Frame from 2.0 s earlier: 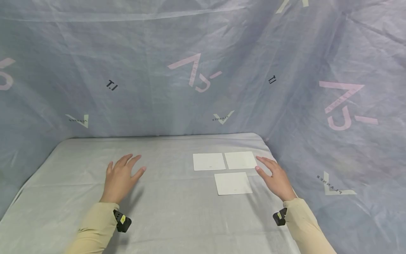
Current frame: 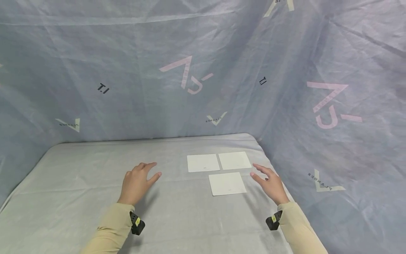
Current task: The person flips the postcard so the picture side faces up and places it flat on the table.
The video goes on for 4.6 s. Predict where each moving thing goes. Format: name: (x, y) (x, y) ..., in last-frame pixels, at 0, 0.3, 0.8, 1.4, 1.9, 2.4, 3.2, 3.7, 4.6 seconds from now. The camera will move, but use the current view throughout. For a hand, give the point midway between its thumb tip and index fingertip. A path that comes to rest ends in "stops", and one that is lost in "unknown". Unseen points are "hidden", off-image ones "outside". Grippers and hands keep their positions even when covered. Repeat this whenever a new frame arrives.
left hand: (158, 169) (161, 169) (169, 171) (176, 173) (183, 176) (188, 179) (201, 183) (206, 183) (213, 186)
right hand: (254, 169) (254, 171) (254, 172) (254, 175) (252, 177) (251, 179) (249, 179) stops

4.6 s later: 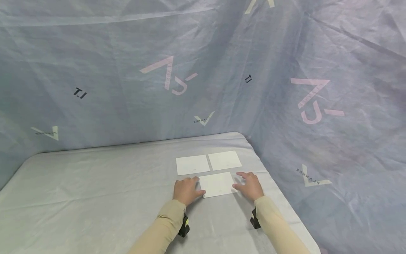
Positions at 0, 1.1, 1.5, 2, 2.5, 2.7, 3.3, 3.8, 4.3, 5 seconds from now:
right hand: (236, 180) (231, 180) (230, 182) (230, 182) (231, 182) (232, 184) (234, 187) (233, 188) (233, 191) (230, 188)

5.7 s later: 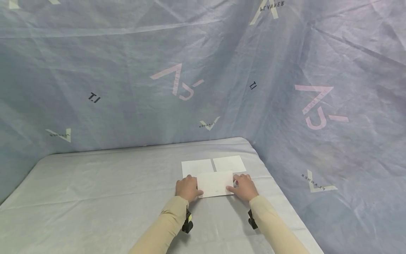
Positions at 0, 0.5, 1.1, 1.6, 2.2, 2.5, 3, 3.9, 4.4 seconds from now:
postcard with blue printed front and white back: (215, 184) (210, 183) (201, 181) (192, 179) (184, 178) (183, 177) (187, 173) (181, 176) (181, 180)
left hand: (200, 193) (193, 190) (183, 188) (172, 186) (165, 183) (165, 180) (164, 178) (162, 180) (161, 180)
right hand: (232, 188) (227, 186) (218, 185) (209, 184) (202, 176) stops

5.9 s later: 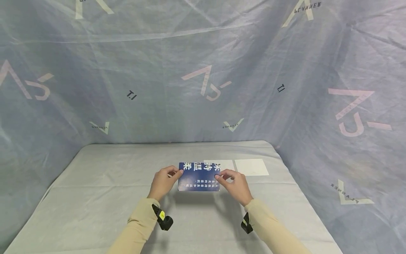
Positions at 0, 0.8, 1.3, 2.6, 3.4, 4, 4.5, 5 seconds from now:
postcard with blue printed front and white back: (199, 176) (195, 176) (188, 177) (166, 182) (155, 191) (152, 196) (153, 198) (152, 200)
left hand: (182, 174) (178, 174) (170, 174) (148, 179) (137, 188) (134, 195) (134, 196) (133, 199)
right hand: (216, 178) (212, 178) (205, 179) (183, 185) (173, 193) (171, 198) stops

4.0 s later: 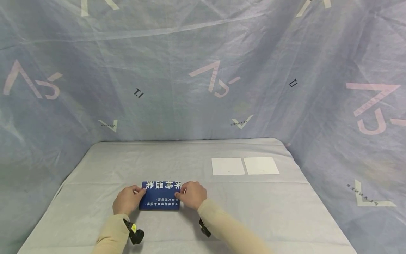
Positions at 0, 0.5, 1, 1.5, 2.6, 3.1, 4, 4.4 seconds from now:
left hand: (143, 194) (143, 195) (142, 197) (143, 198) (151, 191) (160, 188) (174, 183) (180, 182)
right hand: (179, 197) (179, 199) (178, 200) (179, 202) (195, 188) (205, 182) (219, 178) (224, 177)

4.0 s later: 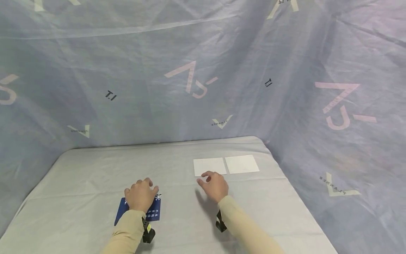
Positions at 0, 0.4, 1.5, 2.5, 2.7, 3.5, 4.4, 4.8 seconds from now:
left hand: (154, 188) (159, 186) (173, 182) (183, 180) (185, 180) (189, 178) (194, 175) (197, 174)
right hand: (200, 179) (205, 179) (217, 176) (222, 173) (223, 174) (223, 172) stops

